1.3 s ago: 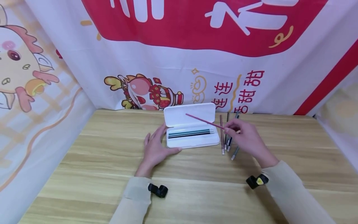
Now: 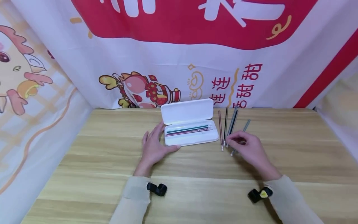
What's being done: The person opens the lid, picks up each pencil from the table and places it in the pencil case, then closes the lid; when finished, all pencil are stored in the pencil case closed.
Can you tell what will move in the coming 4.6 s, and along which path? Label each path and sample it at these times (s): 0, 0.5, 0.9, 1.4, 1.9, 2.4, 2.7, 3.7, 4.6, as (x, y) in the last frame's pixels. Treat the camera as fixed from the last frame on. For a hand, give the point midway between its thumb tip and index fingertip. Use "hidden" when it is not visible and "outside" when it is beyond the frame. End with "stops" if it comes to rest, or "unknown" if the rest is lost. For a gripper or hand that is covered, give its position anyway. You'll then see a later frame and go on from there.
teal striped pencil: (241, 136) (241, 136) (244, 139) (248, 139) (247, 127) (242, 122) (234, 125) (208, 145) (188, 129)
right hand: (225, 139) (239, 148) (236, 148) (241, 150) (244, 137) (243, 134) (237, 136) (221, 143) (211, 130)

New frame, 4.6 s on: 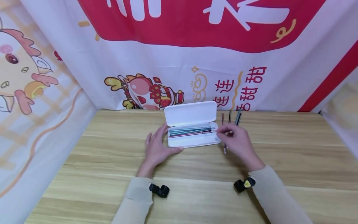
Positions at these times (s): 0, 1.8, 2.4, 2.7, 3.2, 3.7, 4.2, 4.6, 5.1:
dark striped pencil: (238, 121) (244, 130) (249, 124) (239, 121) (231, 117) (195, 118) (191, 130) (192, 134) (194, 135)
right hand: (214, 132) (239, 149) (240, 142) (239, 140) (235, 137) (211, 130) (207, 133) (209, 133) (213, 132)

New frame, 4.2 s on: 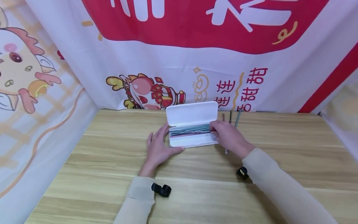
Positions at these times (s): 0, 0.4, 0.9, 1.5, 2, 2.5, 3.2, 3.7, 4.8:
right hand: (208, 133) (210, 133) (215, 132) (216, 131) (217, 130) (215, 128) (211, 129) (232, 141) (235, 138)

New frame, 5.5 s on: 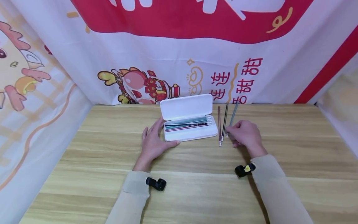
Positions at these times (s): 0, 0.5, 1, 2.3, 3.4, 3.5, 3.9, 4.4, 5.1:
teal striped pencil: (232, 119) (233, 121) (226, 119) (206, 106) (183, 121) stops
right hand: (227, 130) (228, 133) (228, 129) (221, 118) (200, 118) (199, 119) (199, 118) stops

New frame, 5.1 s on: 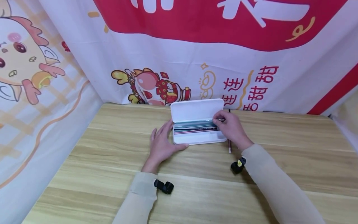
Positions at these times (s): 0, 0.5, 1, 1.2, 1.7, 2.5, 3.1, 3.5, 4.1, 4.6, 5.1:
black pencil: (229, 111) (229, 111) (229, 111) (229, 111) (229, 111) (229, 111) (236, 129) (239, 130) (239, 129) (243, 129) (247, 129)
right hand: (211, 120) (213, 119) (210, 119) (210, 120) (209, 123) (229, 131) (236, 143) (237, 145) (237, 143) stops

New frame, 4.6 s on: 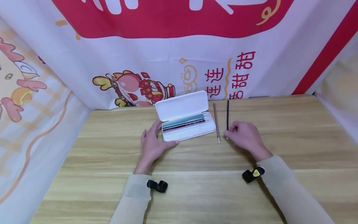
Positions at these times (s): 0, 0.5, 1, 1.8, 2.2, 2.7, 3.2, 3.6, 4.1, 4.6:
black pencil: (228, 119) (231, 119) (226, 115) (196, 117) (185, 121) stops
red striped pencil: (216, 123) (216, 123) (216, 123) (216, 123) (216, 123) (216, 123) (218, 124) (223, 125) (228, 123) (228, 122)
right hand: (225, 134) (226, 133) (227, 129) (215, 119) (204, 116) (202, 116) (224, 143) (233, 143) stops

